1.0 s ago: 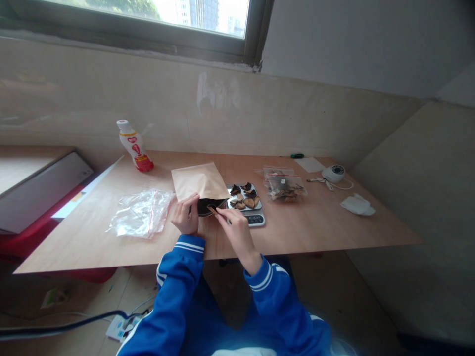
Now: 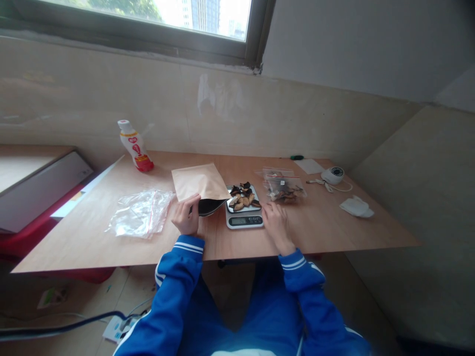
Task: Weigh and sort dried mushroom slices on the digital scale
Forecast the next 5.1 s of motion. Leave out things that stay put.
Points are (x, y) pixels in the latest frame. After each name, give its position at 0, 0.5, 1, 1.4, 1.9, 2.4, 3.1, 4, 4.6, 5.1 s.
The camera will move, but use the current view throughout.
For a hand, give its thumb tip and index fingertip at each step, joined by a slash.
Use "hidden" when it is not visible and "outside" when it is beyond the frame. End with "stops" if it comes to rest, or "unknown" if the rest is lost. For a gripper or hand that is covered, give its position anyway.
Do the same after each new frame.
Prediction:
empty clear zip bag: hidden hidden hidden hidden hidden (148, 214) (204, 199) (199, 209) stops
left hand: (197, 201)/(200, 198) (195, 201)/(198, 198) (191, 204)/(196, 195) (190, 206)/(194, 196) (167, 215)/(169, 203) (158, 222)/(154, 218) (204, 220)/(201, 218) (183, 216)/(185, 217) stops
right hand: (265, 209)/(260, 203) (271, 212)/(265, 203) (266, 212)/(262, 204) (263, 212)/(256, 206) (275, 221)/(267, 217) (266, 227)/(257, 225) (210, 215)/(213, 204) (256, 198)/(254, 195) (248, 183)/(247, 181) (254, 183)/(250, 181)

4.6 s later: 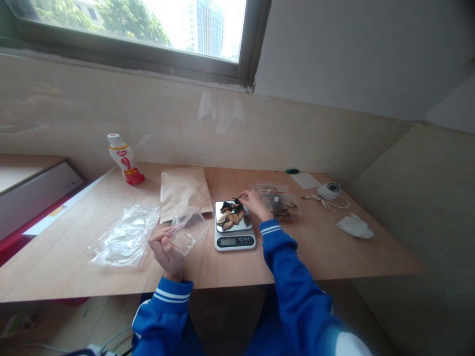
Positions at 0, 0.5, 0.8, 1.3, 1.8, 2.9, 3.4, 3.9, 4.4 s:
empty clear zip bag: (186, 228) (188, 229) (188, 230) (189, 231) (180, 243) (183, 248) stops
left hand: (165, 238)/(168, 238) (165, 237)/(171, 237) (164, 238)/(170, 238) (165, 239)/(170, 238) (179, 240)/(178, 241) (182, 210)/(184, 204) (177, 197)/(178, 192) (176, 204)/(177, 198) (185, 207)/(186, 201)
right hand: (242, 199)/(240, 197) (247, 199)/(243, 197) (263, 207)/(257, 205) (270, 234)/(264, 232) (268, 234)/(263, 233) (228, 206)/(224, 206) (187, 223)/(178, 212) unknown

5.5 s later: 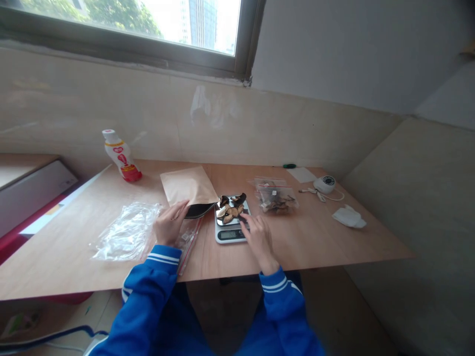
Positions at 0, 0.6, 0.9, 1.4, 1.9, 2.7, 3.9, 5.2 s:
left hand: (187, 207)/(187, 201) (189, 210)/(189, 204) (187, 210)/(188, 203) (172, 220)/(182, 223) (188, 252)/(189, 242) (185, 245)/(184, 241) (175, 243)/(173, 239) (176, 243)/(175, 238)
right hand: (243, 222)/(239, 216) (259, 228)/(257, 217) (264, 233)/(258, 226) (262, 234)/(256, 229) (267, 238)/(258, 233) (246, 274)/(233, 273) (249, 223)/(246, 224) (261, 232)/(254, 225)

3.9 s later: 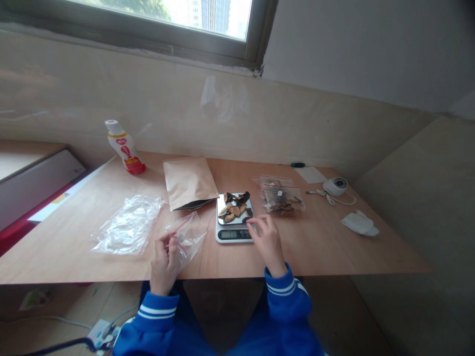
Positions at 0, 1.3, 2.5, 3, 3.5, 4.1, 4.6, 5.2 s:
dark oblong mushroom slice: (249, 213) (249, 213) (249, 213) (249, 211) (269, 231) stops
right hand: (251, 224)/(248, 224) (263, 234)/(256, 226) (267, 236)/(261, 229) (253, 218)/(247, 209) (273, 234)/(269, 227) (274, 239)/(270, 229) (267, 237)/(265, 229) (270, 237)/(265, 231)

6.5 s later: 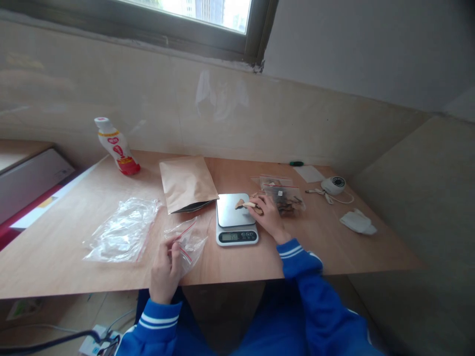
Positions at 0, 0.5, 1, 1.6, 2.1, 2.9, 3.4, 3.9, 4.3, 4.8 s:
bunch of dried mushroom slices: (254, 206) (274, 229) stops
tan mushroom slice: (240, 204) (240, 204) (239, 202) (265, 207) hidden hidden hidden hidden hidden hidden
right hand: (250, 207)/(249, 202) (269, 223)/(265, 213) (241, 202)/(238, 199) (267, 211)/(267, 205) (292, 232)/(289, 225) (292, 232)/(287, 228) (268, 235)/(261, 229) (263, 236)/(254, 235) (259, 235)/(253, 232) (274, 234)/(273, 224)

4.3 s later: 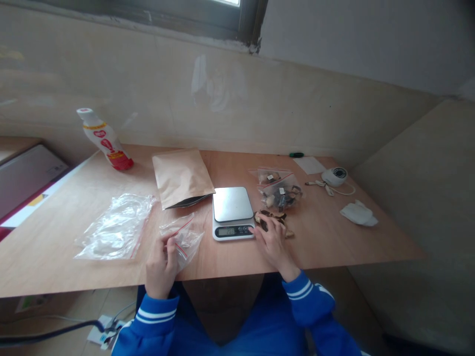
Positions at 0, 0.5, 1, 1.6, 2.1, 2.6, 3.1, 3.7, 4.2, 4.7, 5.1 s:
empty clear zip bag: (182, 239) (182, 239) (182, 239) (182, 239) (180, 233) (173, 229) (181, 227) stops
bunch of dried mushroom slices: (272, 222) (272, 222) (272, 222) (272, 222) (272, 222) (272, 222) (272, 222) (272, 222) (272, 222) (272, 222) (276, 235)
narrow tan mushroom slice: hidden hidden hidden hidden hidden (249, 205) (218, 200) (207, 200) (206, 197) (225, 200) (225, 200)
left hand: (172, 241)/(176, 234) (172, 241)/(176, 235) (172, 241)/(177, 235) (175, 241)/(178, 234) (189, 220)/(188, 203) (183, 220)/(178, 210) (186, 226)/(185, 220) stops
right hand: (256, 230)/(250, 226) (272, 228)/(271, 217) (260, 219)/(257, 212) (261, 217)/(258, 217) (259, 217)/(253, 207) (252, 204)/(247, 202) (237, 199)/(233, 192) (221, 202)/(217, 196) (211, 202)/(205, 198) (238, 203)/(234, 199) (268, 241)/(264, 230)

